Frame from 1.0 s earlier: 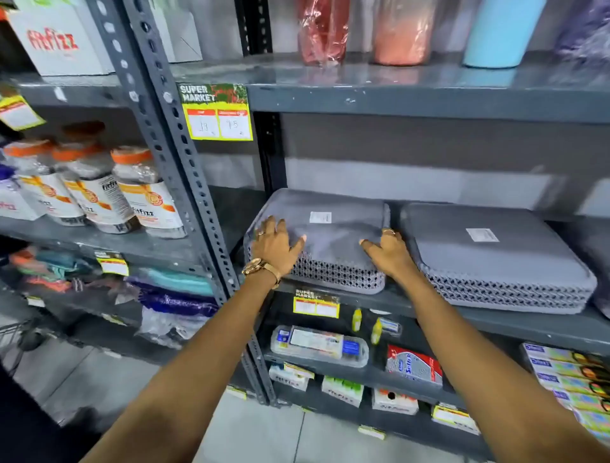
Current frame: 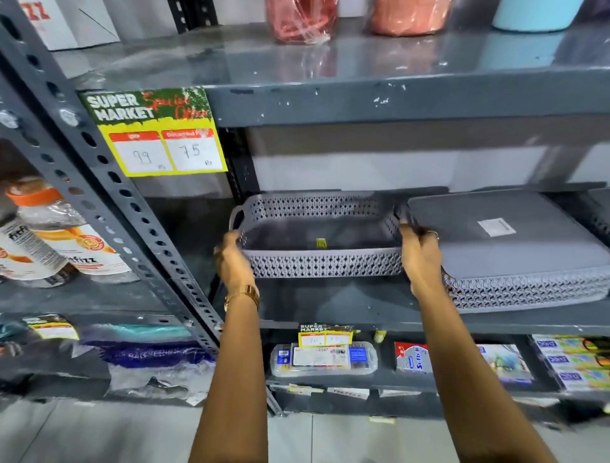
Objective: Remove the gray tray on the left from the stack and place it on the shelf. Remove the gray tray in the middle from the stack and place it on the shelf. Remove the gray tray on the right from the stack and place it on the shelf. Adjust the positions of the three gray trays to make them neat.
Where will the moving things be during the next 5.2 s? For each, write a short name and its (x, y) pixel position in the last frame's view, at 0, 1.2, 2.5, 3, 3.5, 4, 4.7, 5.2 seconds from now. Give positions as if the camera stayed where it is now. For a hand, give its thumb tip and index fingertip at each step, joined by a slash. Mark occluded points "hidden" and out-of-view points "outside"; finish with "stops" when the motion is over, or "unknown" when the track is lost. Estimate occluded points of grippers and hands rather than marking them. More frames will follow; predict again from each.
gray perforated plastic tray stack: (319, 236) (276, 249) (276, 249) (276, 249) (276, 249) (276, 249) (276, 249) (283, 249)
gray perforated plastic tray stack: (512, 248) (507, 249) (523, 255) (523, 255) (523, 255) (523, 255) (529, 256) (510, 256)
gray perforated plastic tray stack: (597, 210) (597, 210) (597, 210) outside outside outside outside outside
left hand: (235, 232)/(244, 238) (460, 221)/(420, 236) (581, 243)/(550, 221) outside outside outside (534, 271)/(503, 247) (428, 264)/(412, 266)
right hand: (406, 218)/(407, 233) (553, 217)/(561, 225) outside outside outside outside outside outside

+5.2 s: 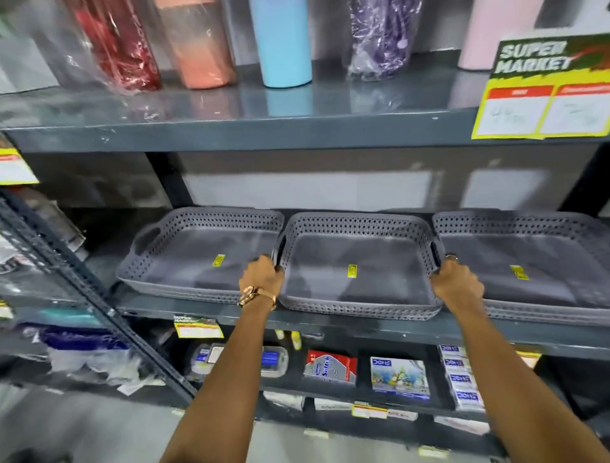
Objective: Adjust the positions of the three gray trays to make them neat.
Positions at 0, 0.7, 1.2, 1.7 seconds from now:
gray perforated plastic tray stack: (202, 254) (218, 245) (209, 263) (210, 265)
gray perforated plastic tray stack: (359, 265) (361, 248) (366, 274) (368, 271)
gray perforated plastic tray stack: (527, 265) (523, 252) (553, 282) (544, 279)
left hand: (279, 268)/(270, 269) (291, 253)/(283, 254) (286, 277)/(278, 282) (287, 276)/(278, 283)
right hand: (445, 275)/(452, 271) (441, 252)/(453, 258) (457, 282)/(469, 290) (453, 276)/(466, 285)

